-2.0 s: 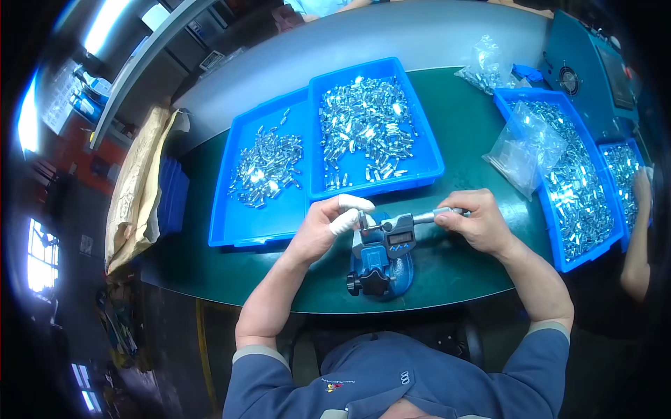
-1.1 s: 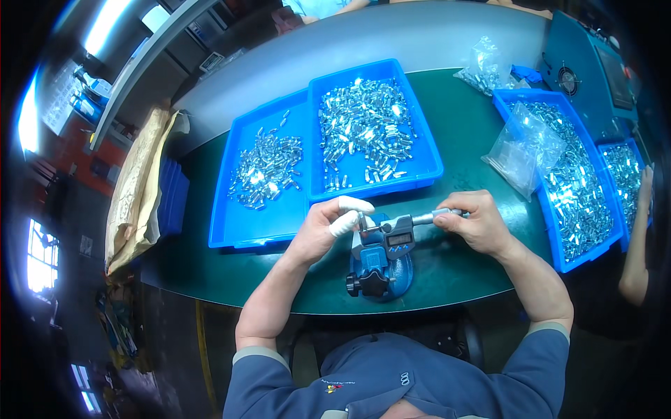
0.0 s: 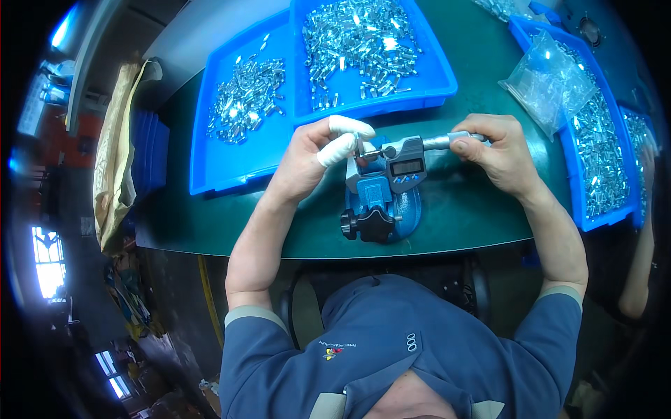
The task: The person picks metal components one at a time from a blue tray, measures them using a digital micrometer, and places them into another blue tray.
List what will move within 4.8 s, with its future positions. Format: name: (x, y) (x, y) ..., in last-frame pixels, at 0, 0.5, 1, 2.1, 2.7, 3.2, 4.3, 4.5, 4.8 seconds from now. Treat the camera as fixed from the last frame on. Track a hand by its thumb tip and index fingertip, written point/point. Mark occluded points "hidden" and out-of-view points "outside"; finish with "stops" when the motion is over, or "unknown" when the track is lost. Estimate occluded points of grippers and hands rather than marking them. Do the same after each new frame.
left hand: (355, 138)/(366, 131) (359, 143)/(365, 141) (360, 145)/(362, 145) (328, 122)/(334, 114) (317, 84)/(313, 69) (343, 75)/(338, 63) (356, 140)/(358, 129) stops

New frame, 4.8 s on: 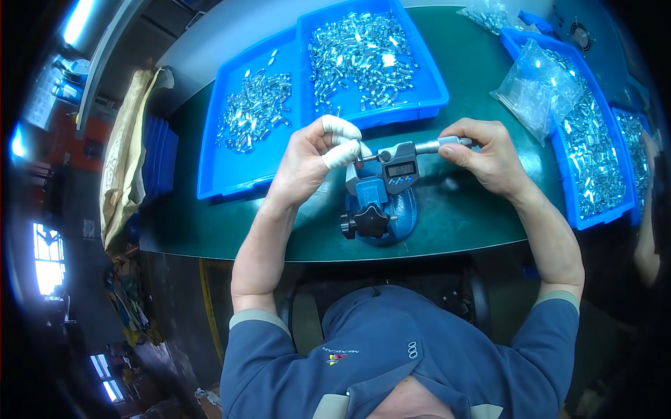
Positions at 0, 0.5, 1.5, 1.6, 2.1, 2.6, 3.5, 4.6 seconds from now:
left hand: (356, 146)/(358, 135) (357, 148)/(357, 135) (355, 140)/(365, 135) (355, 141)/(365, 136) (356, 149)/(362, 141) (358, 149)/(363, 141) stops

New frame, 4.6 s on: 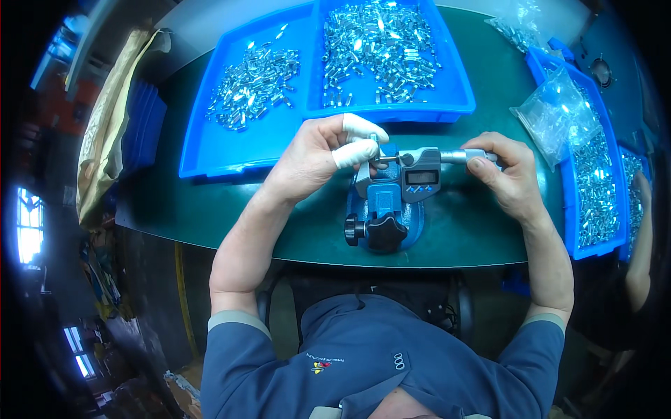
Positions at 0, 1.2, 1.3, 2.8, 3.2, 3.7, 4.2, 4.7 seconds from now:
small silver metal component: hidden hidden hidden hidden (361, 84) (365, 119) (375, 143) (382, 146)
left hand: (374, 148)/(382, 139) (373, 138)/(382, 133) (373, 138)/(382, 133) (355, 77)/(362, 64) (357, 92)/(358, 77) (361, 124)/(362, 109) (372, 140)/(389, 118) (374, 148)/(394, 132)
right hand: (470, 161)/(467, 153) (469, 156)/(466, 157) (469, 156)/(466, 157) (461, 149)/(455, 147) (463, 149)/(457, 147) (465, 154)/(462, 151) (471, 162)/(468, 154) (474, 160)/(467, 149)

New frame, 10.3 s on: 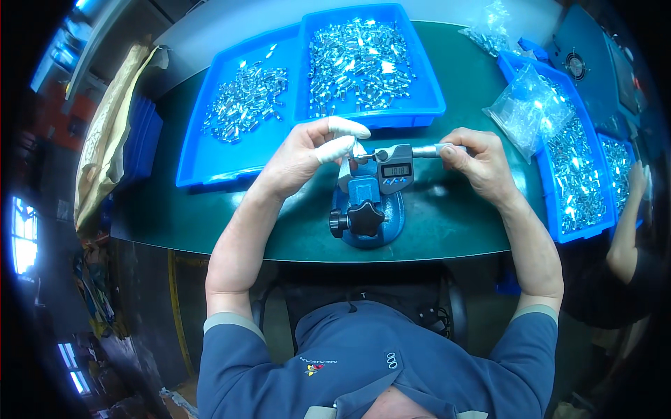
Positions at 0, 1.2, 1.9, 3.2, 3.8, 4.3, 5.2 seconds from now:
small silver metal component: (352, 151) (355, 150) (353, 148) (355, 149) (355, 149) (277, 89) hidden
left hand: (355, 143)/(362, 136) (356, 141)/(365, 134) (353, 140)/(360, 135) (357, 144)/(362, 138) (355, 145)/(360, 139) (278, 92)/(278, 81) (298, 99)/(290, 86)

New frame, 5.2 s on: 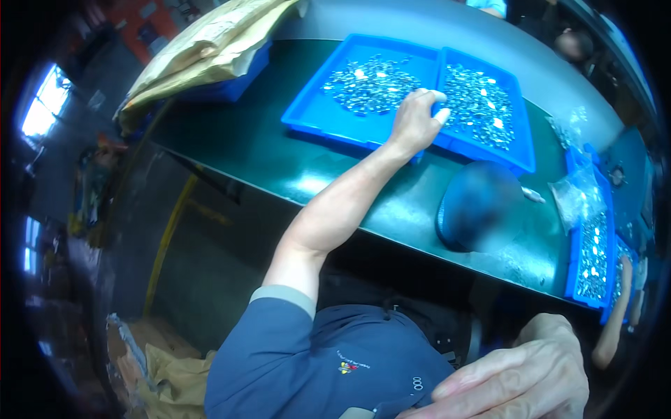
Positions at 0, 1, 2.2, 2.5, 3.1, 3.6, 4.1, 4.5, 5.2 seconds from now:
left hand: (440, 112)/(437, 98) (456, 117)/(452, 104) (453, 116)/(452, 103) (445, 119)/(444, 106) (465, 131)/(463, 121) (470, 127)/(479, 120) (480, 167)/(484, 154) (474, 171)/(482, 158) (476, 170)/(481, 160)

